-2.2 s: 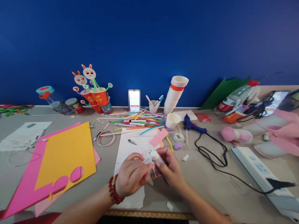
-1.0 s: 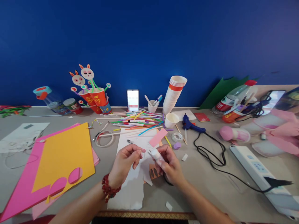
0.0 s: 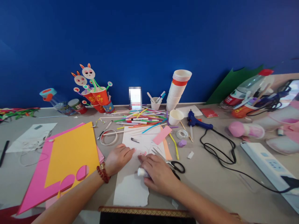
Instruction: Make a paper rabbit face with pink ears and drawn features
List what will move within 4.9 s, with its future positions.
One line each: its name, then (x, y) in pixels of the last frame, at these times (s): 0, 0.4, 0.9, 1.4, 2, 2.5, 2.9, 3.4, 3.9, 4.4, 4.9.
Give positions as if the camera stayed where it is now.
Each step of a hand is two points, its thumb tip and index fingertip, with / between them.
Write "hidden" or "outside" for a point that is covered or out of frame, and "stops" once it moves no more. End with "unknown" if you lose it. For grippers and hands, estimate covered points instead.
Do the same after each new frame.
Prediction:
white glue stick: (143, 172) (143, 172) (142, 172) (143, 172) (143, 172) (143, 171) (143, 171) (144, 171) (157, 160) (156, 174) (164, 158)
left hand: (131, 152)/(135, 151) (133, 153)/(136, 151) (133, 153)/(137, 151) (133, 154)/(137, 153) (133, 155)/(137, 153) (129, 155)/(135, 150) (130, 156)/(137, 152) (131, 162)/(138, 157) (142, 153)/(146, 152) (155, 156)/(156, 152) (148, 164)/(149, 162)
right hand: (145, 178)/(140, 169) (144, 178)/(141, 169) (145, 177)/(141, 169) (145, 178)/(141, 169) (145, 178)/(141, 168) (146, 178)/(140, 165) (146, 177)/(140, 164) (147, 176)/(141, 165) (153, 164)/(152, 162) (152, 172)/(147, 168) (154, 162)/(155, 163)

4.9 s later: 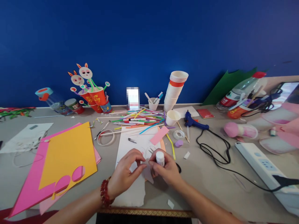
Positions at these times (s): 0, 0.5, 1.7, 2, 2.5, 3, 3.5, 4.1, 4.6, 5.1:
white glue stick: (160, 159) (157, 156) (155, 164) (155, 164) (155, 164) (155, 164) (156, 160) (158, 160) (156, 163) (156, 160)
small pink paper circle: (147, 164) (148, 164) (151, 161) hidden hidden hidden (149, 166) (152, 165) (146, 159) (141, 154)
left hand: (145, 165)/(145, 162) (144, 166)/(149, 163) (144, 164)/(152, 162) (145, 165)/(153, 162) (145, 167)/(153, 162) (147, 167)/(153, 162) (145, 168)/(151, 166) (145, 168)/(151, 165) (147, 165)/(153, 162) (137, 154)/(141, 156)
right hand: (150, 162)/(152, 164) (149, 160)/(151, 162) (150, 167)/(152, 168) (149, 167)/(153, 169) (148, 167)/(153, 169) (149, 167)/(153, 170) (149, 164)/(153, 166) (149, 163)/(154, 167) (148, 166)/(153, 169) (149, 163)/(152, 166)

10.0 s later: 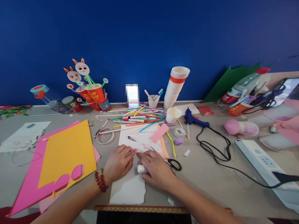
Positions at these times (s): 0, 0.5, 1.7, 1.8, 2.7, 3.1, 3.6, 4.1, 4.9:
white glue stick: (142, 169) (141, 169) (141, 169) (142, 169) (144, 169) (199, 157) (212, 139) (169, 143) (166, 145)
purple glue cap: (179, 141) (179, 141) (179, 141) (179, 141) (179, 141) (179, 141) (173, 139) (165, 135) (163, 138)
left hand: (132, 159)/(138, 150) (131, 158)/(137, 151) (133, 162)/(138, 150) (133, 161)/(137, 150) (125, 152)/(129, 148) (140, 151)/(145, 152) (181, 144)/(182, 141) (166, 136)/(169, 134) (161, 143)/(163, 131)
right hand: (143, 173)/(138, 165) (143, 173)/(139, 165) (144, 173)/(139, 166) (144, 174)/(139, 165) (146, 172)/(141, 166) (194, 151)/(191, 143) (199, 132)/(201, 132) (165, 146)/(162, 144) (162, 145)/(161, 144)

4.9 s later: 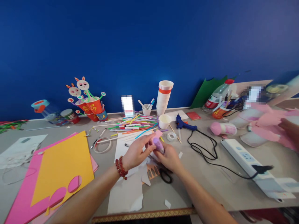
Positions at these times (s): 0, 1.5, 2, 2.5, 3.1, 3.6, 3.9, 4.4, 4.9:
white glue stick: (159, 147) (169, 134) stops
purple glue cap: (156, 142) (167, 138) stops
black-handled scissors: (164, 173) (164, 173) (150, 160) (150, 159) (161, 158) (179, 165) stops
pink paper strip: (158, 134) (158, 134) (158, 134) (158, 134) (158, 134) (158, 134) (156, 134) (155, 140) (156, 142)
small dark pen cap: (128, 146) (128, 146) (128, 146) (129, 147) (111, 146) stops
left hand: (154, 146)/(155, 135) (125, 160)/(126, 162) (127, 164)/(132, 154) (127, 148)/(130, 145) (110, 147)/(111, 146) (128, 152)/(130, 149) (144, 168)/(150, 157) (143, 160)/(150, 148) (147, 151)/(147, 150)
right hand: (156, 148)/(155, 148) (167, 145)/(172, 145) (147, 164)/(148, 158) (156, 163)/(151, 159) (169, 160)/(163, 159) (157, 154)/(153, 152) (153, 145)/(149, 143) (162, 141)/(155, 136) (162, 144)/(154, 140)

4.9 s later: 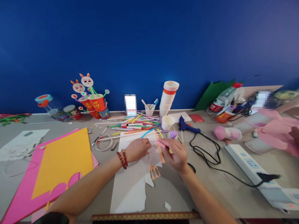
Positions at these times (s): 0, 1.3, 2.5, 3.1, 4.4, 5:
pink paper strip: (160, 143) (157, 137) (155, 149) stops
green and white scrap: (152, 147) (128, 141) (131, 151) (128, 160) hidden hidden
left hand: (148, 152)/(148, 151) (122, 145)/(126, 146) (129, 151)/(129, 149) (125, 161)/(127, 154) unknown
right hand: (165, 146)/(158, 141) (158, 147)/(152, 146) (136, 153)/(133, 151) (133, 159)/(134, 161) (152, 185)/(150, 180) (152, 183)/(152, 180)

